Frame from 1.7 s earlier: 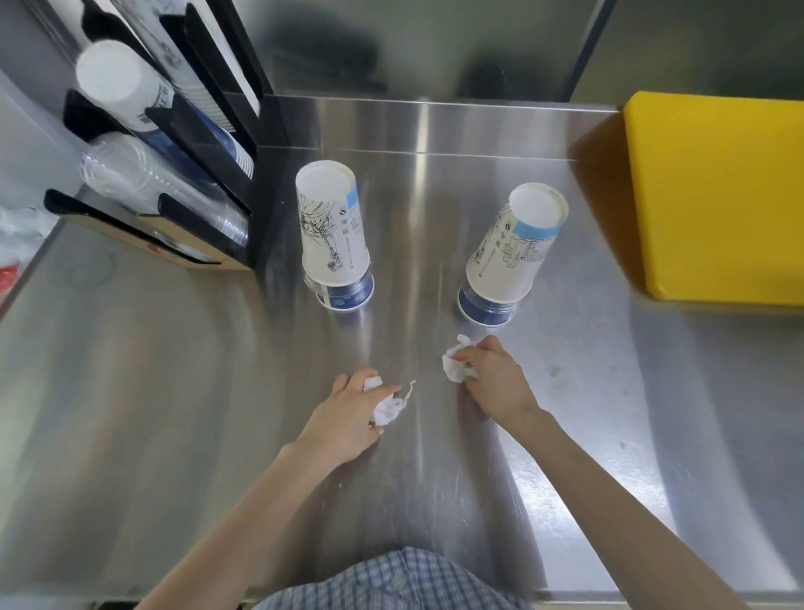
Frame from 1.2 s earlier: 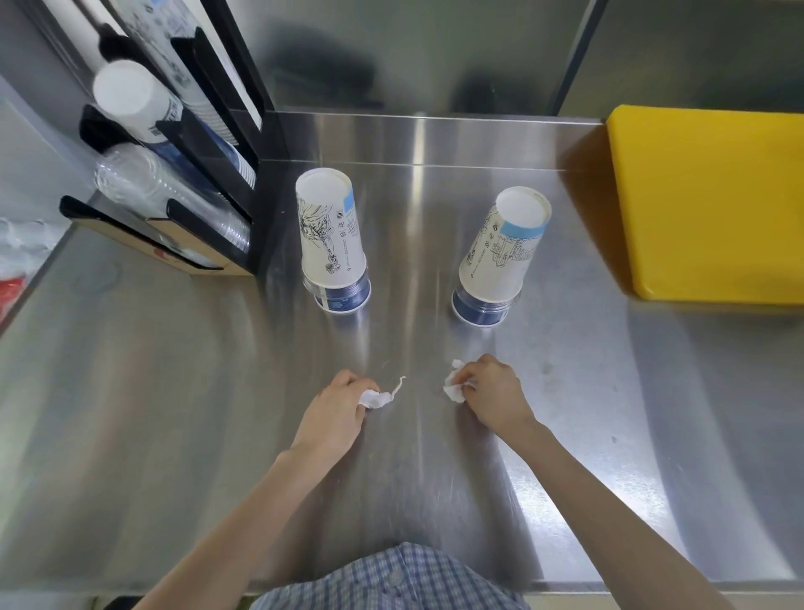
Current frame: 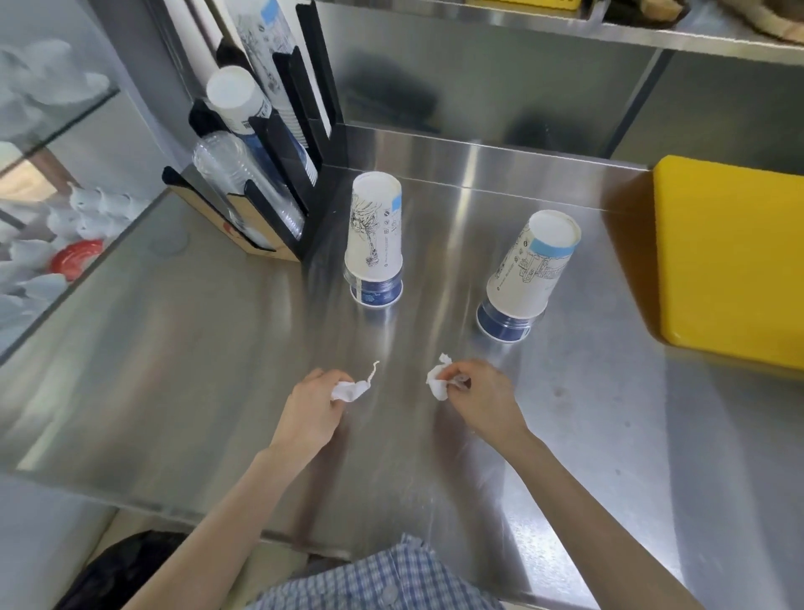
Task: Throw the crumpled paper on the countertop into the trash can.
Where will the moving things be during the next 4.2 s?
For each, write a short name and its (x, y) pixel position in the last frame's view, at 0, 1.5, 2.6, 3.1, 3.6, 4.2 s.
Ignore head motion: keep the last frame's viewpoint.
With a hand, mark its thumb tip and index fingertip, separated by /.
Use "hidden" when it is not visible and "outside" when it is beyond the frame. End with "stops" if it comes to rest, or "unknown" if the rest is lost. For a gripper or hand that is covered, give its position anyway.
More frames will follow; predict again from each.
crumpled white paper with a thin tail: (350, 390) outside outside outside outside outside
crumpled white paper: (440, 380) outside outside outside outside outside
left hand: (332, 395)/(350, 385) outside outside outside outside outside
right hand: (460, 390)/(441, 402) outside outside outside outside outside

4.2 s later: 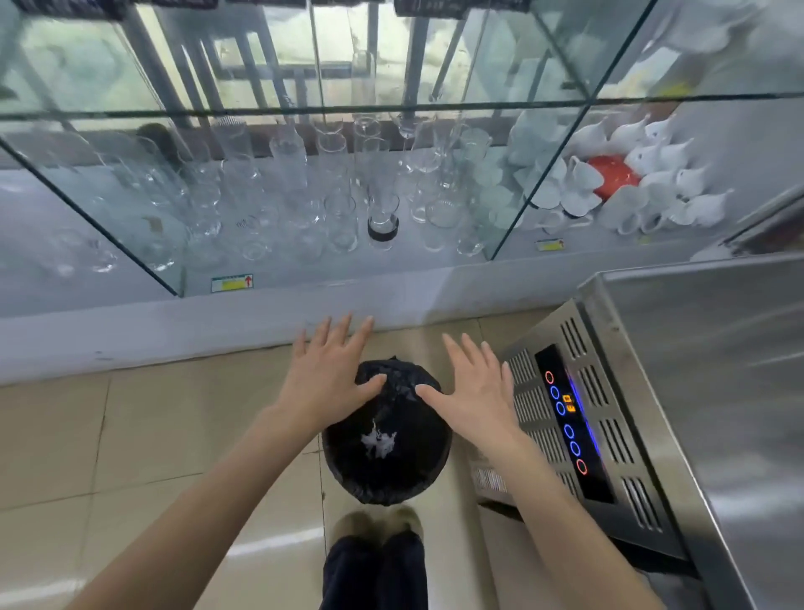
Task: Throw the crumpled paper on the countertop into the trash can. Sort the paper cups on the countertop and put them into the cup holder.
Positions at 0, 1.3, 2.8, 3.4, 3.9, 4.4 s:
left hand: (386, 366)/(370, 304) outside outside outside unknown
right hand: (418, 376)/(447, 322) outside outside unknown

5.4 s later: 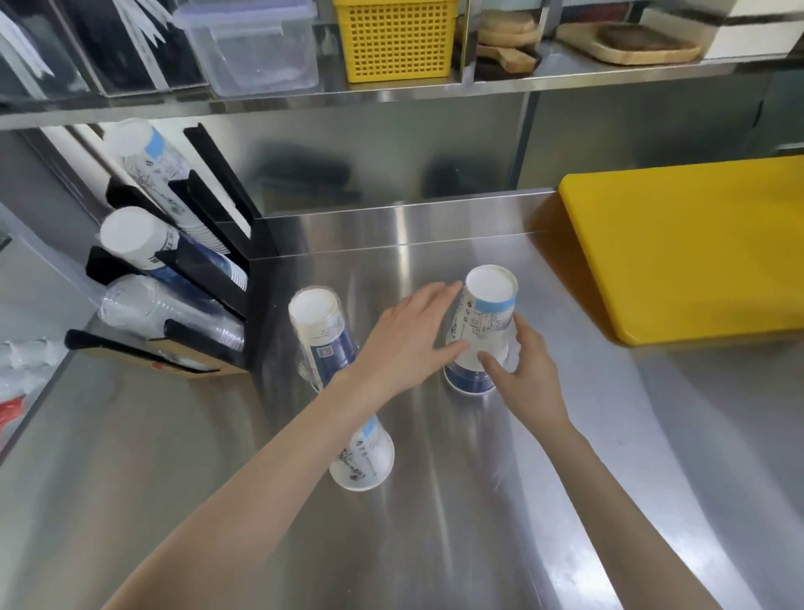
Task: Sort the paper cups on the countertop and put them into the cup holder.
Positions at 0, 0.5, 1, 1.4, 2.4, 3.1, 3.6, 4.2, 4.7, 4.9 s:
white paper cup with light blue band: (484, 316) (489, 307) (494, 272) (397, 303) (310, 436) stops
clear plastic cup: (323, 335) (323, 335) (323, 335) (323, 335) (323, 335) (325, 334) (311, 293) (395, 348) (436, 434) (442, 437)
left hand: (470, 340)/(459, 276) (487, 305)/(491, 265) (483, 268)/(493, 231) (390, 300)/(394, 264) (302, 441)/(282, 389) (313, 352)/(288, 318) (303, 312)/(285, 266) (395, 369)/(370, 315) (440, 455)/(417, 408) (447, 455)/(427, 411)
right hand: (477, 351)/(505, 310) (481, 325)/(509, 289) (482, 296)/(517, 250) (393, 335)/(411, 276) (315, 462)/(326, 405) (326, 335)/(342, 295) (315, 301)/(324, 256) (408, 364)/(411, 311) (459, 452)/(456, 401) (466, 452)/(464, 401)

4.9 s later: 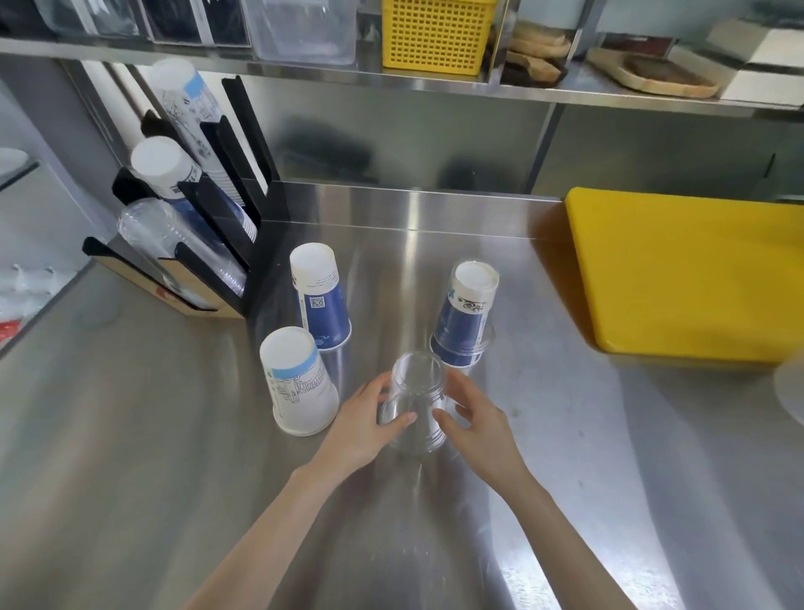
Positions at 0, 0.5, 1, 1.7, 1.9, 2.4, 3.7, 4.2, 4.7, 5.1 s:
clear plastic cup: (466, 312) (466, 312) (466, 312) (473, 259) (461, 262) (419, 353) (410, 394) stops
dark blue and white paper cup: (464, 316) (464, 316) (464, 316) (464, 316) (464, 316) (464, 316) (464, 316) (460, 289) (363, 202) (307, 212)
left hand: (416, 411)/(404, 370) (429, 388)/(401, 334) (466, 301)/(446, 259) (467, 269)/(462, 217) (461, 267)/(450, 214) (422, 357)/(412, 310) (460, 317)/(437, 276) (459, 296)/(447, 266) (360, 215)/(336, 169) (305, 217)/(280, 182)
right hand: (434, 410)/(440, 365) (463, 383)/(459, 363) (484, 317)/(503, 294) (493, 281)/(503, 250) (487, 286)/(495, 249) (451, 380)/(445, 340) (484, 308)/(497, 281) (473, 295)/(478, 266) (390, 211)/(385, 169) (327, 210)/(324, 177)

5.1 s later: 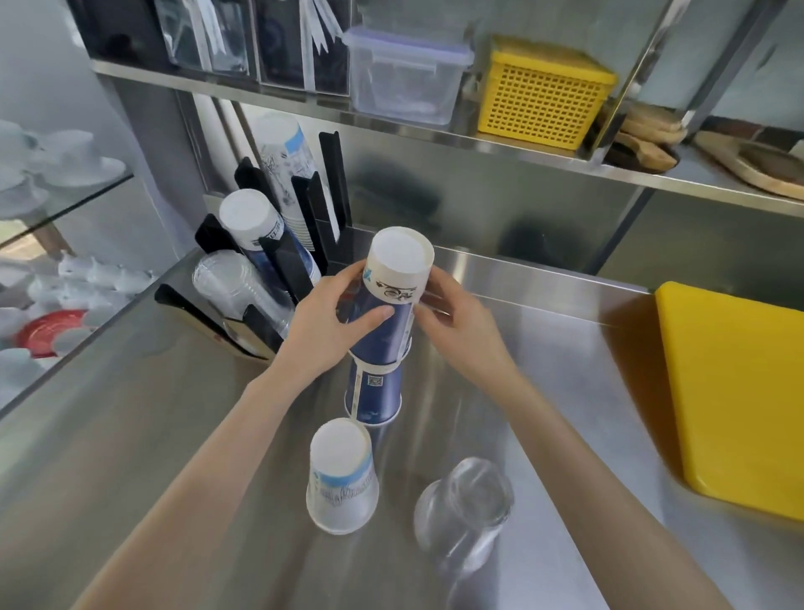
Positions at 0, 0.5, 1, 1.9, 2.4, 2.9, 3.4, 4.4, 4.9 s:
dark blue and white paper cup: (389, 297) (376, 350) (377, 363) (385, 364) (402, 332) (365, 307) (253, 224) (251, 169) (260, 205)
left hand: (387, 302)/(366, 257) (375, 357)/(358, 323) (376, 385)/(346, 333) (386, 404)/(370, 361) (399, 375)/(380, 324) (361, 363)/(333, 282) (258, 287)/(235, 210) (255, 223)/(245, 169) (244, 229)/(241, 177)
right hand: (412, 300)/(414, 261) (393, 351)/(394, 318) (381, 373)/(410, 311) (381, 386)/(396, 336) (394, 358)/(416, 305) (348, 354)/(380, 264) (222, 271)/(263, 177) (231, 198)/(260, 140) (248, 233)/(280, 172)

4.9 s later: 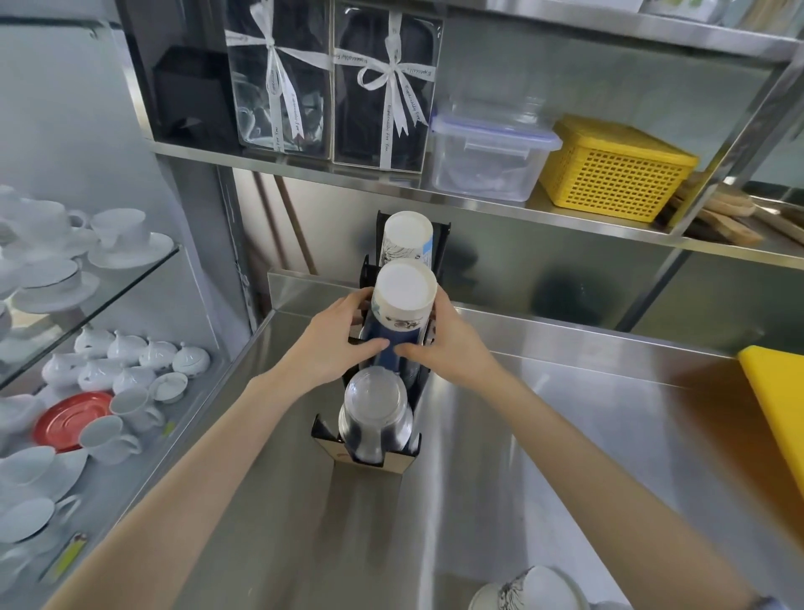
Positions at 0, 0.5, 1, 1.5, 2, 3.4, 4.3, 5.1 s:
white paper cup with light blue band: (530, 592) (530, 592) (530, 592) (530, 592) outside (493, 414) (419, 192) (410, 243)
left hand: (388, 340)/(376, 282) (384, 335)/(380, 285) (413, 378)/(398, 295) (490, 601)/(468, 477) outside/(491, 565) (469, 485)/(451, 394) (406, 240)/(395, 187) (396, 255)/(401, 201)
right hand: (393, 344)/(417, 275) (404, 346)/(403, 303) (452, 393)/(455, 322) outside/(548, 503) outside/(582, 538) (491, 480)/(516, 387) (408, 219)/(436, 165) (411, 262)/(428, 207)

